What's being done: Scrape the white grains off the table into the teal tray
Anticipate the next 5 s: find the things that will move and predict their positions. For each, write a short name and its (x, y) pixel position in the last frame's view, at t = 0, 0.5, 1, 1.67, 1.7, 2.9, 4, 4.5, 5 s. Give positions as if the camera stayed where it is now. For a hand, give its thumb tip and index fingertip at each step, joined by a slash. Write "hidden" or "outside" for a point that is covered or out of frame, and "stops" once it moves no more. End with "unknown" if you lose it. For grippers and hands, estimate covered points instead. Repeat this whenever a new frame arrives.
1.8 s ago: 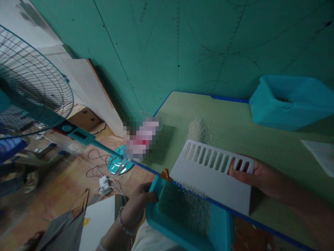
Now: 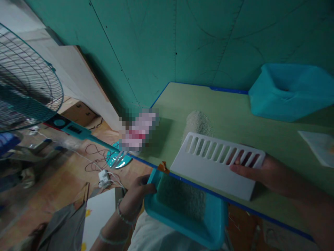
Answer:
white slotted scraper: (218, 165) (222, 161) (215, 167) (220, 147) (219, 147) (209, 168) (222, 144) (217, 150) (212, 156)
pile of white grains: (197, 123) (197, 123) (197, 123) (193, 159) (192, 160) (198, 126) (190, 160) (190, 165) (196, 121)
right hand: (230, 169)/(226, 163) (232, 165)/(230, 160) (226, 170)/(220, 164) (232, 152)/(235, 148) (232, 152)/(235, 148) (225, 171)/(225, 167) (235, 148)/(236, 145) (232, 151)/(232, 149) (227, 160)/(229, 156)

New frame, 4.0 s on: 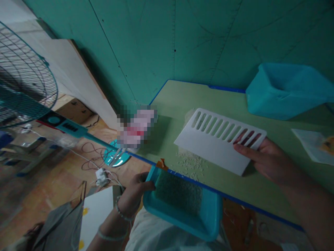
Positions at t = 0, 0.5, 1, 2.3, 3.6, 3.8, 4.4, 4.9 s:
white slotted scraper: (220, 141) (215, 146) (210, 153) (215, 140) (208, 160) (208, 164) (247, 125) (227, 126)
pile of white grains: (188, 157) (188, 161) (194, 118) (189, 154) (196, 122) (196, 124) (193, 134) (193, 133)
left hand: (156, 190)/(160, 182) (156, 188)/(159, 181) (157, 187)/(160, 179) (156, 188)/(162, 181) (157, 187)/(162, 179) (156, 186)/(162, 179) (155, 186)/(160, 179) (152, 184)/(157, 179)
right hand: (232, 144)/(233, 141) (229, 147)/(229, 146) (224, 156)/(226, 152) (228, 140)/(227, 140) (223, 163)/(224, 160) (224, 167)/(222, 161) (251, 127)/(258, 121) (227, 130)/(229, 129)

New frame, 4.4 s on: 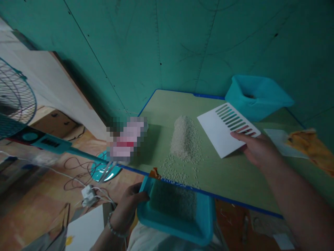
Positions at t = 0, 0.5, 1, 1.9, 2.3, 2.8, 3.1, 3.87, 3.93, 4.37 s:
white slotted scraper: (228, 130) (212, 132) (209, 125) (182, 133) (170, 145) (201, 135) (217, 127) (199, 135) (199, 136) (197, 149)
pile of white grains: (183, 141) (183, 140) (180, 140) (174, 170) (176, 163) (178, 155) (178, 155) (182, 157) (182, 158) (179, 169)
left hand: (149, 198)/(154, 190) (146, 197)/(151, 190) (145, 199)/(150, 193) (144, 200)/(150, 193) (144, 199)/(149, 193) (145, 199)/(149, 192) (145, 200)/(149, 192) (144, 201)/(149, 194) (144, 203)/(149, 195) (143, 203)/(147, 197)
right hand: (230, 132)/(235, 126) (212, 136)/(213, 134) (208, 130)/(213, 126) (182, 140)/(191, 122) (170, 153)/(176, 140) (204, 146)/(219, 129) (226, 130)/(229, 122) (208, 135)/(210, 129) (208, 136)/(210, 130) (206, 149)/(207, 142)

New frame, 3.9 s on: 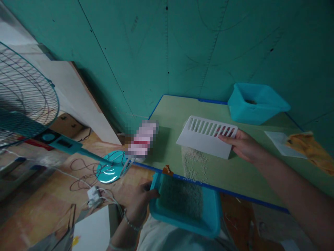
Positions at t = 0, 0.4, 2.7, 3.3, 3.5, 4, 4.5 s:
white slotted scraper: (207, 137) (207, 148) (248, 182) (235, 166) (229, 169) (227, 186) (213, 143)
pile of white grains: (193, 155) (191, 165) (189, 143) (189, 143) (189, 144) (190, 142) (183, 155)
right hand: (216, 136)/(217, 131) (215, 147)/(215, 142) (255, 185)/(259, 176) (242, 166)/(246, 160) (238, 171)/(239, 163) (240, 185)/(237, 178) (222, 146)/(223, 140)

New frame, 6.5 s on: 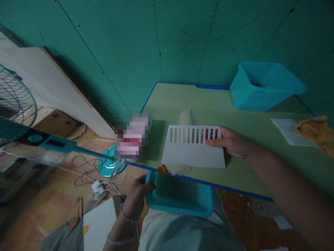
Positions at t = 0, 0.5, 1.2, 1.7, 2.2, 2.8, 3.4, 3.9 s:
white slotted scraper: (194, 146) (198, 150) (200, 151) (201, 152) (201, 147) (197, 151) (201, 157) (211, 150)
shallow teal tray: (180, 192) (181, 193) (182, 194) (183, 194) (184, 194) stops
right hand: (205, 143)/(201, 137) (208, 146)/(204, 141) (210, 149)/(206, 142) (213, 150)/(208, 144) (213, 147)/(208, 139) (209, 152)/(207, 143) (214, 158)/(211, 148) (222, 149)/(219, 140)

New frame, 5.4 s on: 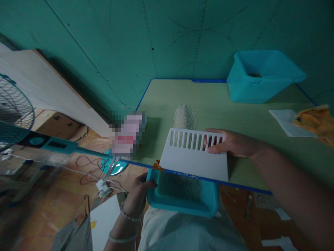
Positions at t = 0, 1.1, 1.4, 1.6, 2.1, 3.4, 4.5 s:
white slotted scraper: (195, 153) (208, 116) (219, 109) (213, 117) (214, 139) (241, 161) (241, 190)
shallow teal tray: (182, 191) (180, 193) (177, 193) (177, 193) (176, 194) (176, 194) (176, 192)
pile of white grains: (184, 119) (180, 127) (180, 127) (180, 127) (178, 129) (179, 139) (179, 139)
left hand: (157, 186)/(160, 177) (154, 188)/(157, 179) (151, 188)/(154, 182) stops
right hand: (208, 153)/(205, 145) (221, 111)/(223, 110) (226, 107)/(230, 104) (222, 114)/(224, 111) (223, 135)/(225, 133) (256, 160)/(257, 157) (259, 186)/(257, 179)

